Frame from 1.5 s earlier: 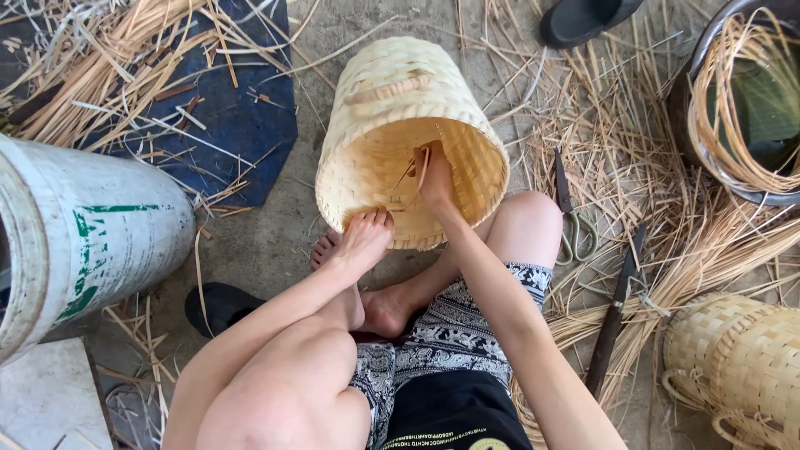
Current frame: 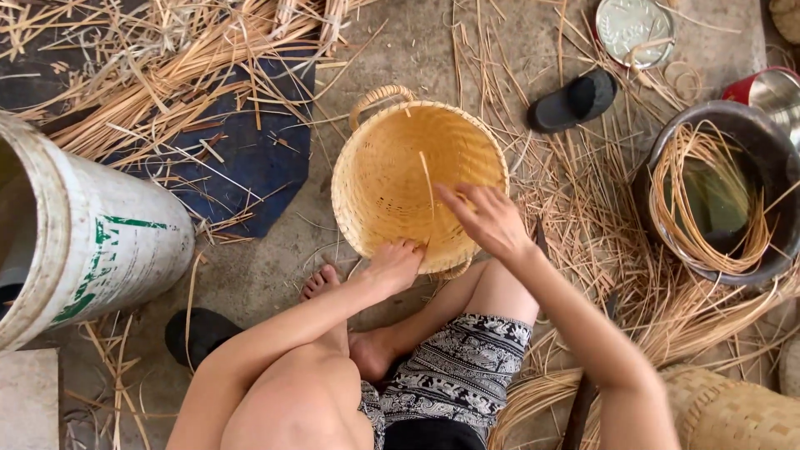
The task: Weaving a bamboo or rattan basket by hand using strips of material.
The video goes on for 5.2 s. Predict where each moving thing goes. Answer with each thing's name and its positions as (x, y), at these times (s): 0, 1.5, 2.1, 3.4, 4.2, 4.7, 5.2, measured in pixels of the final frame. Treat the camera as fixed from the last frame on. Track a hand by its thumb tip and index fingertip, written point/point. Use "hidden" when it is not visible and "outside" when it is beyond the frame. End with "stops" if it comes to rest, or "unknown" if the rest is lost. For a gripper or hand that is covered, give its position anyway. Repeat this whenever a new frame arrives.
round woven basket with handles: (419, 185) (433, 197) (435, 195) (439, 200) (442, 206) (433, 199) (434, 194)
thin bamboo binding strip: (428, 190) (426, 240) (426, 243) (428, 245) (427, 247) (421, 253) (423, 244)
left hand: (409, 268)/(414, 255) (406, 279)/(405, 256) (401, 280)/(402, 257) (408, 287)/(402, 262) (416, 295)/(410, 254) (419, 293)/(420, 268) (438, 293)/(423, 262)
right hand: (471, 199)/(448, 182) (419, 246)/(422, 245) (421, 247)/(424, 249) (420, 253)/(427, 255) (429, 251)/(431, 253) (413, 240)/(421, 242) (435, 253)/(445, 252)

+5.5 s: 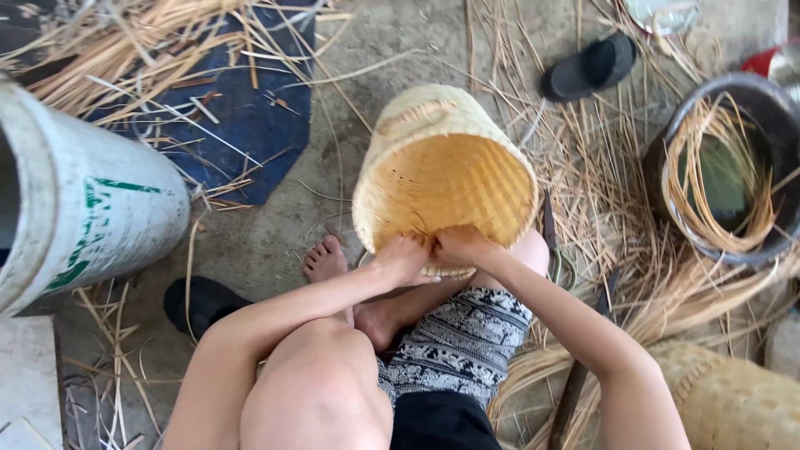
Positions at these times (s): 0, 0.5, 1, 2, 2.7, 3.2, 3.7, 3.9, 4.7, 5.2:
round woven basket with handles: (444, 177) (436, 177) (434, 159) (411, 145) (349, 93) (375, 146) (377, 150) (378, 151) (393, 127) (398, 133)
thin bamboo binding strip: (423, 244) (422, 282) (420, 278) (329, 149) (380, 196) (411, 225) (414, 232) (415, 235) (419, 246) (409, 198)
large green-handled scissors: (551, 244) (551, 244) (551, 244) (551, 244) (551, 244) (551, 244) (551, 244) (551, 244) (549, 226) (545, 225)
left hand: (439, 279)/(423, 242) (437, 265)/(423, 229) (435, 247)/(425, 228) (394, 162)/(379, 160) (410, 190)/(406, 177) (407, 243)/(406, 199) (421, 230)/(423, 186) (424, 229)/(423, 187) (430, 221)/(408, 205) (420, 186)/(407, 180)
right hand: (431, 250)/(441, 246) (428, 312)/(437, 312) (432, 295)/(429, 286) (438, 178)/(443, 156) (409, 234)/(406, 206) (428, 224)/(422, 227) (432, 231)/(431, 253) (435, 231)/(437, 256) (536, 248)/(565, 242) (555, 248)/(578, 231)

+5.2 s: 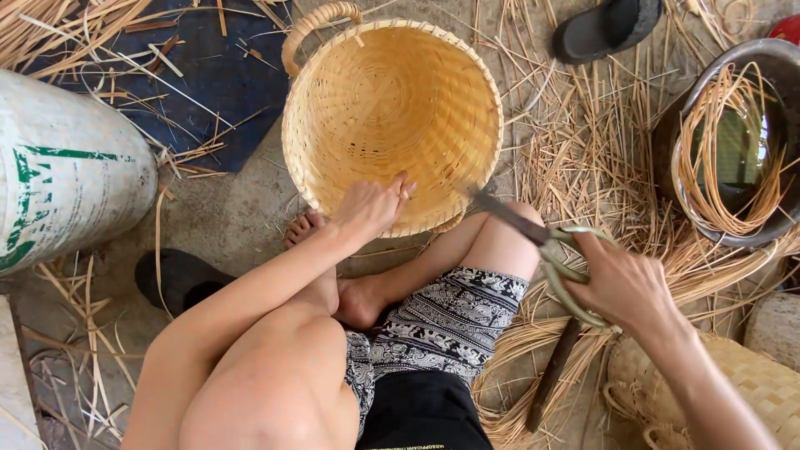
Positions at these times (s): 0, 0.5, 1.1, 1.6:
round woven basket with handles: (391, 127) (397, 117) (369, 56) (373, 143)
large green-handled scissors: (545, 240) (480, 203) (603, 180) (559, 223)
left hand: (413, 188)/(400, 179) (418, 181)/(401, 172) (414, 169)/(410, 138) (362, 119)/(354, 68)
right hand: (554, 263)/(581, 244) (516, 215)/(526, 187) (602, 215)/(636, 218) (550, 242)/(569, 239)

